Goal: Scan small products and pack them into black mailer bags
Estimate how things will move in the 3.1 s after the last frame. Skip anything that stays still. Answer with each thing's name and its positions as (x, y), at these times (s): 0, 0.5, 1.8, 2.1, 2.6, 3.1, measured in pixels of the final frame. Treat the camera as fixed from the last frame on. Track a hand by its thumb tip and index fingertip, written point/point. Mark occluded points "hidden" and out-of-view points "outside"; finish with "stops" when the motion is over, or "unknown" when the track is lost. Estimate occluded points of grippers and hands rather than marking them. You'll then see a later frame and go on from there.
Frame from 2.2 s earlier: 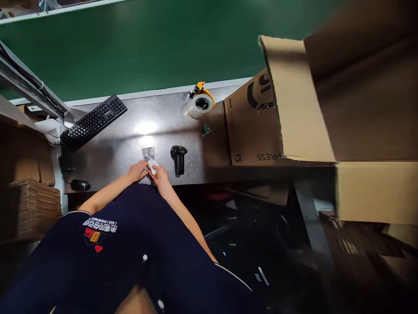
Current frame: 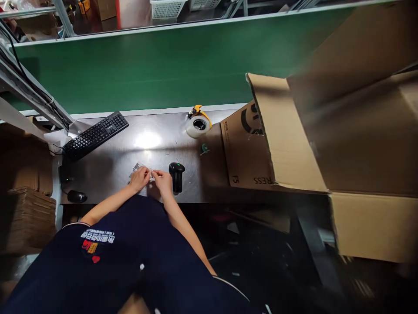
small clear plastic product packet: (142, 171) (149, 165) (145, 159) (148, 160) (152, 166) (160, 175)
left hand: (149, 173)/(149, 175) (151, 168)/(150, 167) (141, 155)/(137, 151) (143, 155)/(139, 151) (152, 169)/(151, 159) (162, 158)/(162, 156)
right hand: (152, 172)/(152, 172) (156, 168)/(156, 169) (166, 167)/(169, 167) (179, 159)/(173, 158) (160, 159)/(164, 156) (169, 160)/(168, 155)

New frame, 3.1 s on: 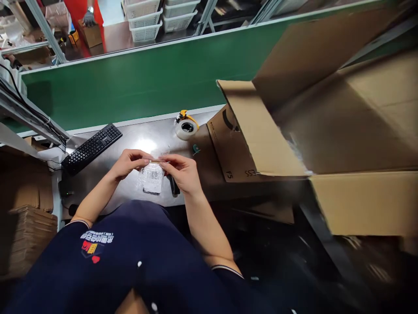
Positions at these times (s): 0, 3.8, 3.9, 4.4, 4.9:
black mailer bag: hidden (155, 178) (155, 176) (145, 169) (146, 164)
black barcode scanner: (174, 185) (174, 185) (174, 185) (176, 173) (198, 182)
left hand: (152, 162)/(153, 161) (135, 166)/(135, 162) (142, 163)/(142, 156) (148, 153)/(151, 144) (135, 182)/(131, 171)

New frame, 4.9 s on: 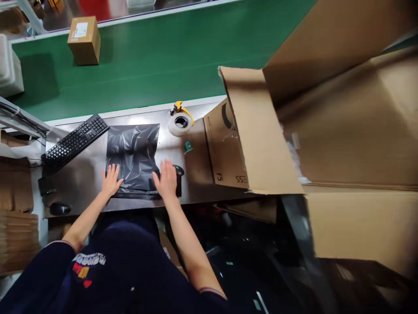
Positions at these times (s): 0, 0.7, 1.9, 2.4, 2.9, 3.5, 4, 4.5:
black mailer bag: (133, 160) (125, 168) (131, 172) (133, 170) (128, 173) (125, 180) (119, 177) (121, 169)
left hand: (122, 178)/(118, 167) (105, 183)/(108, 175) (101, 188)/(103, 178) (100, 206)/(101, 187) (94, 211)/(101, 194) (91, 213)/(101, 208) (97, 167)/(101, 169) (102, 159)/(102, 161)
right hand: (155, 172)/(161, 162) (128, 185)/(128, 178) unknown

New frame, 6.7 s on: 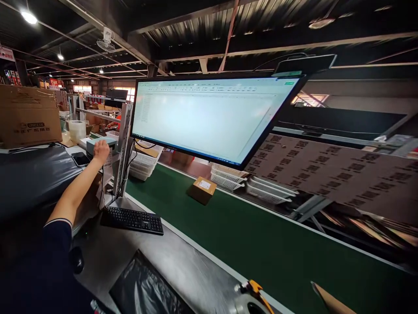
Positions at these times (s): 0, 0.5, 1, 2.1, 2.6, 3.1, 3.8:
black mailer bag: (149, 290) (149, 290) (149, 290) (163, 307) hidden hidden hidden
white shipping label: (108, 155) (162, 261) (148, 287) (159, 289) hidden hidden hidden
left hand: (106, 147)/(109, 148) (170, 260)/(166, 260) (134, 278)/(132, 281) (138, 250)/(140, 235) outside (218, 299)/(222, 278) unknown

